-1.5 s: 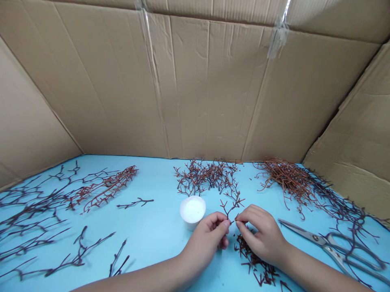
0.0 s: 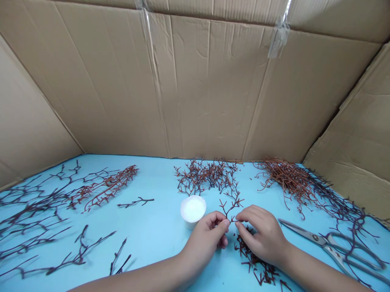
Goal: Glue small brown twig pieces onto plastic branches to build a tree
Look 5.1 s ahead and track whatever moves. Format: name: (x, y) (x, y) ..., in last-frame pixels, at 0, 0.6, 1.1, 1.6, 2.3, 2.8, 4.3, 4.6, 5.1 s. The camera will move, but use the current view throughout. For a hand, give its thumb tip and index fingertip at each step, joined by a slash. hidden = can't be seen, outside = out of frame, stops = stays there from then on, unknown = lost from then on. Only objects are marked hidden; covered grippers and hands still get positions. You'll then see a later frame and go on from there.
branch with brown twig tips: (230, 208) (230, 204) (223, 187) (233, 188) (233, 188) (233, 188) hidden hidden hidden
small dark plastic branch: (136, 202) (136, 202) (136, 202) (136, 202) (136, 202) (136, 202) (159, 179) (200, 165) (199, 171)
left hand: (230, 220)/(227, 227) (230, 219)/(230, 224) (228, 225)/(229, 222) (228, 230)/(231, 226) (220, 239)/(234, 231) (232, 241)/(240, 238) (157, 185)/(158, 186) (194, 181)/(195, 180) (186, 185)/(191, 177)
right hand: (239, 224)/(236, 224) (238, 214)/(237, 219) (230, 191)/(227, 193) (241, 214)/(236, 217) (244, 224)/(235, 226) (279, 180)/(257, 174) (196, 182)/(197, 180) (208, 167)/(207, 168) (207, 171)/(209, 175)

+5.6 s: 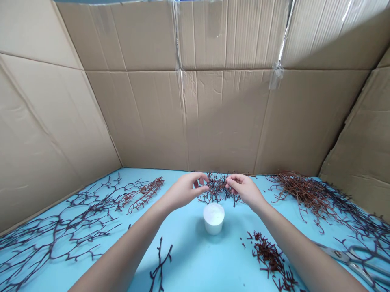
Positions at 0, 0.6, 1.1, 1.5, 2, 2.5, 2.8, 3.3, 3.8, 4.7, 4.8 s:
small dark plastic branch: (218, 182) (217, 187) (221, 178) (221, 180) (210, 203) (209, 207) (209, 210) (209, 210) (213, 197) (211, 204) (211, 205)
left hand: (208, 188)/(209, 187) (208, 198)/(204, 201) (208, 182)/(210, 183) (212, 187)/(212, 190) (204, 203)/(198, 210) (204, 206)/(198, 210) (203, 208)/(198, 211) (203, 207)/(198, 210) (207, 196)/(198, 200) (204, 201)/(202, 204) (204, 202)/(202, 205)
right hand: (226, 179)/(227, 184) (225, 182)/(225, 186) (235, 173)/(234, 178) (236, 175)/(232, 179) (218, 196)/(216, 200) (215, 203)/(214, 205) (213, 207)/(214, 209) (213, 207)/(213, 212) (224, 186)/(223, 192) (216, 203)/(214, 208) (215, 204)/(213, 208)

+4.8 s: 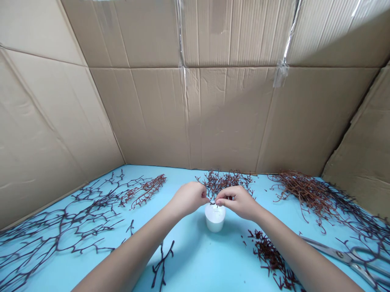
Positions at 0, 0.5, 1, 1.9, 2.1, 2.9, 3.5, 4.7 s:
small dark plastic branch: (212, 203) (212, 202) (215, 195) (216, 197) (217, 198) (216, 192) (215, 197) (214, 193)
left hand: (206, 199)/(203, 202) (206, 200)/(201, 203) (208, 197)/(201, 203) (206, 201)/(203, 206) (210, 206)/(209, 207) (206, 195)/(206, 203) stops
right hand: (217, 202)/(214, 206) (219, 195)/(218, 201) (225, 185)/(224, 190) (229, 187)/(226, 189) (229, 187)/(226, 189) (226, 184)/(224, 187) (222, 189)/(223, 194) (225, 185)/(222, 187)

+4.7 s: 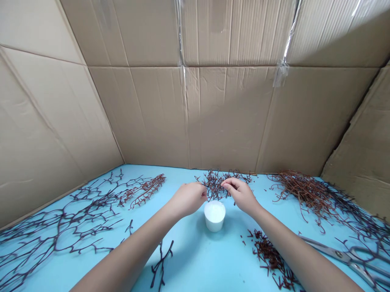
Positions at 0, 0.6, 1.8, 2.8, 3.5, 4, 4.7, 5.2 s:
small dark plastic branch: (213, 192) (213, 195) (212, 197) (212, 197) (212, 197) (224, 207) (250, 229) (242, 251)
left hand: (204, 196)/(204, 202) (202, 200)/(204, 205) (203, 201)/(203, 207) (204, 201)/(203, 207) (205, 200)/(205, 206) (203, 169)/(204, 166) (255, 240)/(252, 239) unknown
right hand: (225, 185)/(222, 187) (225, 187)/(222, 183) (226, 191)/(222, 187) (226, 191)/(222, 186) (224, 191)/(221, 187) (240, 172)/(241, 172) (257, 234)/(258, 240) (260, 256)/(265, 268)

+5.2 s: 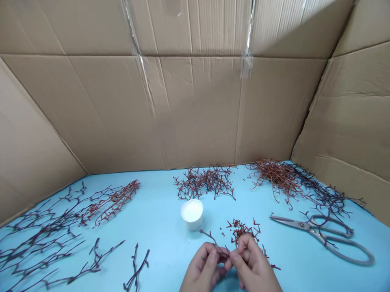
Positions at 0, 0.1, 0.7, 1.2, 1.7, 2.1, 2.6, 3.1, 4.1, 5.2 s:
small brown twig piece: hidden hidden hidden (225, 235) (223, 230) (222, 234) (221, 236) (221, 235) (219, 236) (220, 243)
right hand: (231, 247)/(238, 255) (226, 250)/(236, 258) (232, 225)/(229, 227) (229, 225)/(229, 238) (224, 225)/(227, 236) (223, 228)/(226, 240) (221, 232)/(224, 241) (224, 238)/(222, 239) (225, 241)/(222, 245) (227, 246)/(221, 251)

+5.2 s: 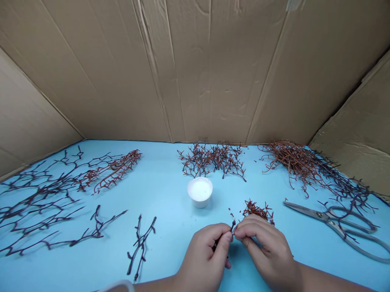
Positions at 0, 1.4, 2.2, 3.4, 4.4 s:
small dark plastic branch: (231, 234) (230, 239) (230, 237) (226, 232) (238, 220)
small brown twig piece: (235, 230) (235, 228) (234, 232) (233, 223) (233, 199)
left hand: (232, 233)/(231, 251) (232, 231)/(233, 247) (230, 234)/(227, 255) (228, 228)/(228, 246) (213, 213)/(209, 187)
right hand: (243, 234)/(237, 241) (241, 228)/(238, 234) (239, 233)/(234, 242) (240, 233)/(239, 225) (236, 225)/(227, 223)

